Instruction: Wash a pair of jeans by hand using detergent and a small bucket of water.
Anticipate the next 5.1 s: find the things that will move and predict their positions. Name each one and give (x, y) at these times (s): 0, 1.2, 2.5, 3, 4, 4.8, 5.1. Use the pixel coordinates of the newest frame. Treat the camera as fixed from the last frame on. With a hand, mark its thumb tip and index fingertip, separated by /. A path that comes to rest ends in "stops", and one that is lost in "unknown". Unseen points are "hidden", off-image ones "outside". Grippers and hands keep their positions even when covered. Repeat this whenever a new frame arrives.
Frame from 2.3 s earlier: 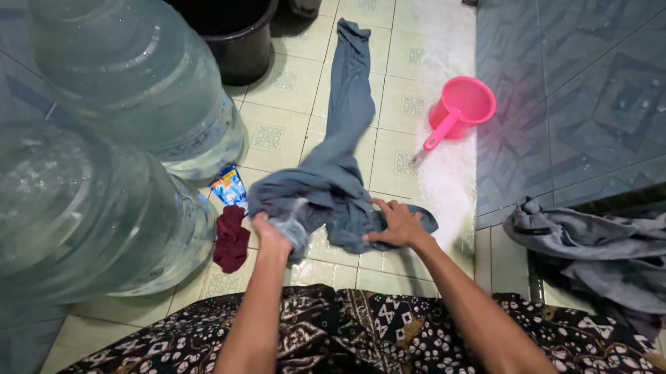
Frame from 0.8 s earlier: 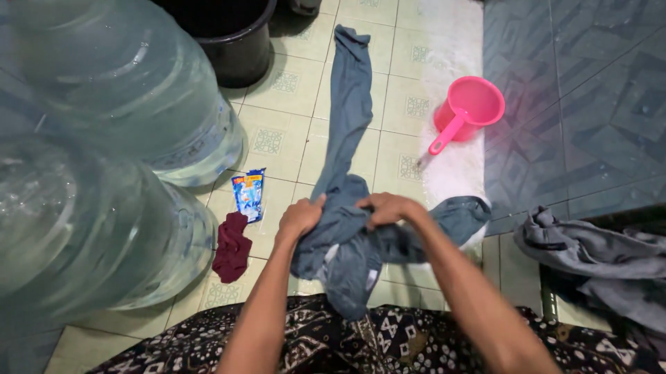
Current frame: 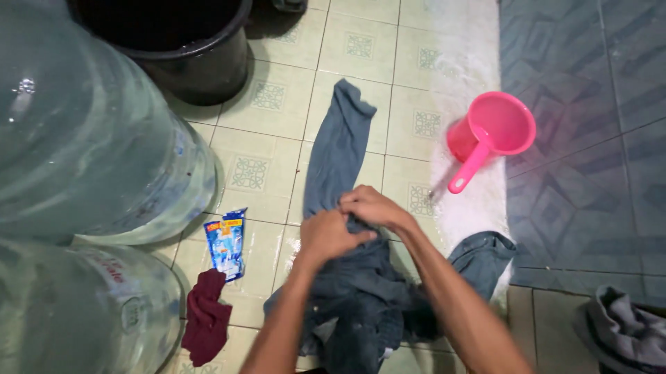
blue-grey jeans: (349, 255) (377, 305) (380, 320) (378, 311) (380, 312) (373, 261) (372, 260)
left hand: (373, 238)/(348, 241) (389, 252)/(388, 221) (349, 231)/(365, 209) (331, 249)/(325, 240) (369, 230)/(375, 209) (366, 153)/(333, 155) (352, 267)/(337, 261)
right hand: (346, 204)/(354, 209) (392, 229)/(386, 232) (455, 209)/(452, 216) (417, 225)/(410, 228) (387, 233)/(379, 225) (406, 138)/(416, 125) (386, 209)/(389, 216)

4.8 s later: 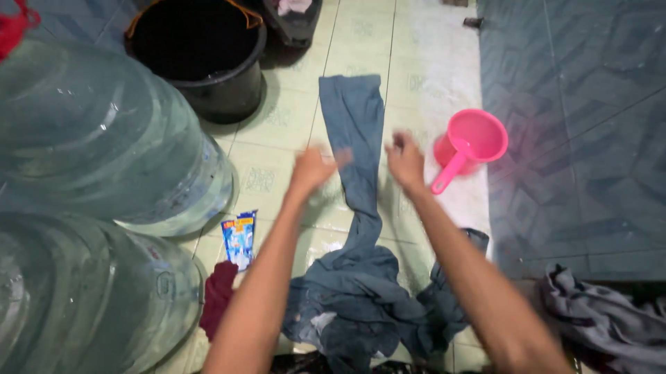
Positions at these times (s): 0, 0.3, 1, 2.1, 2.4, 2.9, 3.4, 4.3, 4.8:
blue-grey jeans: (359, 249) (358, 248) (336, 258) (350, 219) (350, 213) (349, 217) (348, 210) (353, 213) (346, 246)
left hand: (351, 156)/(325, 160) (342, 258)/(330, 255) (294, 275)/(302, 275) (317, 170)/(314, 182) (328, 178)/(310, 181) (351, 196)/(335, 166) (345, 170)/(339, 145) (341, 227)/(319, 193) (297, 262)/(274, 240)
right hand: (387, 146)/(396, 134) (372, 208)/(377, 216) (353, 226)/(356, 238) (379, 176)/(386, 190) (380, 178)/(384, 163) (357, 190)/(372, 167) (354, 163)/(358, 141) (359, 221)/(382, 193) (368, 275)/(376, 242)

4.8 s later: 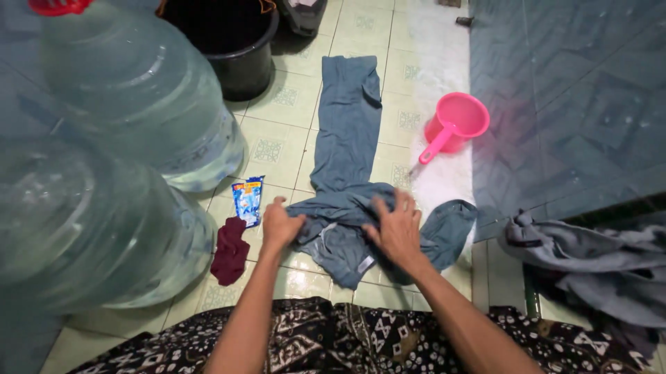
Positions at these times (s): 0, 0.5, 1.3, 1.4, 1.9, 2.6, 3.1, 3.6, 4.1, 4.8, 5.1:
blue-grey jeans: (349, 192) (351, 197) (351, 198) (352, 199) (355, 199) (351, 205) (348, 211) (350, 210) (351, 209) (350, 205) (353, 202)
left hand: (303, 218)/(283, 198) (296, 233)/(288, 220) (284, 248)/(277, 242) (272, 250)/(268, 246) (309, 237)/(315, 228) (357, 289)/(362, 256) (347, 296)/(339, 297) (339, 242)/(327, 219) (322, 256)/(311, 243) (333, 259)/(336, 252) (329, 274)/(315, 270)
right hand: (366, 225)/(375, 196) (392, 196)/(393, 193) (395, 243)/(406, 226) (401, 248)/(406, 233) (403, 261)/(394, 241) (420, 237)/(418, 225) (427, 163)/(426, 148) (417, 190)/(435, 201) (410, 191)/(404, 198) (453, 157)/(444, 152) (429, 124)/(419, 115)

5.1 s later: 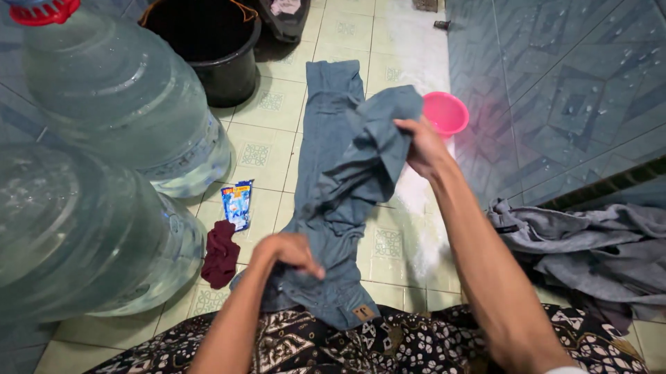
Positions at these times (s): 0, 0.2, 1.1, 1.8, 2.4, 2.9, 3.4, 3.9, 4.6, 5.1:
blue-grey jeans: (335, 197) (336, 202) (330, 207) (331, 206) (335, 210) (333, 210) (340, 210) (335, 211) (337, 206) (333, 200)
left hand: (317, 269)/(303, 267) (321, 226)/(302, 221) (321, 205)/(311, 194) (340, 250)/(333, 253) (321, 245)/(295, 256) (329, 225)/(330, 221) (315, 227)/(328, 219) (300, 246)/(311, 231) (297, 180)/(304, 166) (317, 212)/(318, 213)
right hand: (402, 118)/(393, 110) (374, 129)/(368, 118) (351, 191)/(347, 203) (357, 219)/(366, 199) (373, 209)/(374, 214) (350, 222)/(353, 213) (386, 183)/(380, 181) (378, 185)/(369, 180) (379, 146)/(380, 138) (361, 194)/(359, 193)

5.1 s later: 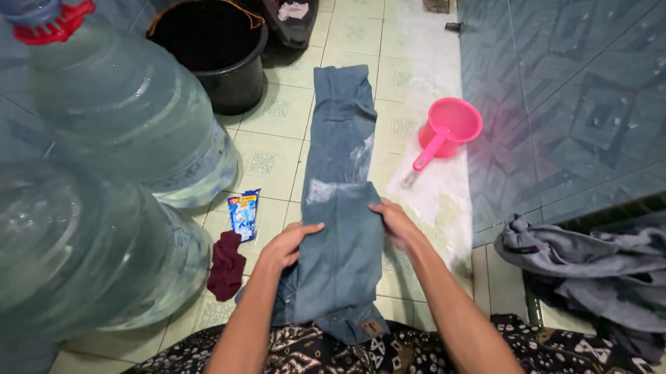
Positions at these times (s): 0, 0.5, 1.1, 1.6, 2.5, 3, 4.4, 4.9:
blue-grey jeans: (339, 213) (344, 190) (341, 187) (338, 205) (338, 165) (343, 164) (339, 207) (336, 206)
left hand: (323, 227)/(324, 227) (323, 152)/(331, 135) (314, 170)/(306, 182) (317, 227)/(297, 205) (318, 196)/(288, 173) (300, 180)/(303, 183) (320, 226)/(308, 232) (303, 220)/(317, 231)
right hand: (369, 206)/(366, 205) (380, 143)/(377, 125) (371, 181)/(386, 182) (351, 215)/(363, 208) (363, 197)/(375, 200) (366, 203)/(361, 211) (357, 221)/(355, 217) (358, 223)/(355, 237)

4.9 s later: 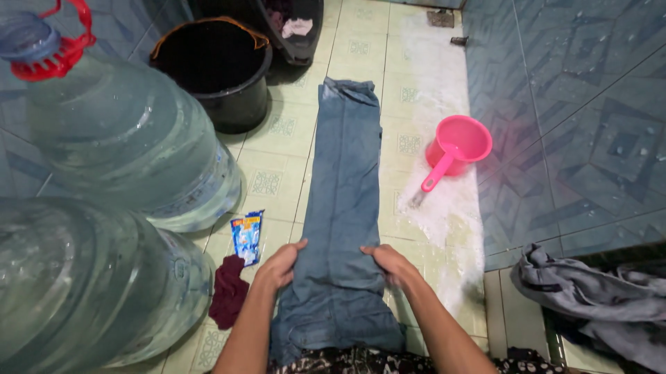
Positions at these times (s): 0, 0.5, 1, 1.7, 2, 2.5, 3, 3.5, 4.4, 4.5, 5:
blue-grey jeans: (341, 226) (340, 223) (341, 227) (344, 225) (343, 224) (342, 214) (343, 217) (344, 213) (343, 220) (341, 223) (342, 226)
left hand: (307, 242)/(321, 252) (298, 251)/(298, 258) (311, 246)/(298, 252) (310, 254)/(304, 259) (307, 228)/(295, 235) (311, 201)/(311, 203) (325, 199)/(322, 208) (317, 204)/(312, 206) (333, 245)/(319, 219) (313, 251)/(291, 236) (318, 237)/(305, 243)
right hand: (364, 245)/(361, 259) (362, 267)/(369, 272) (359, 244)/(356, 246) (372, 254)/(374, 259) (378, 223)/(380, 227) (372, 209)/(383, 208) (368, 206)/(371, 215) (381, 213)/(383, 220) (352, 227)/(357, 206) (355, 230)/(371, 212) (364, 213)/(359, 220)

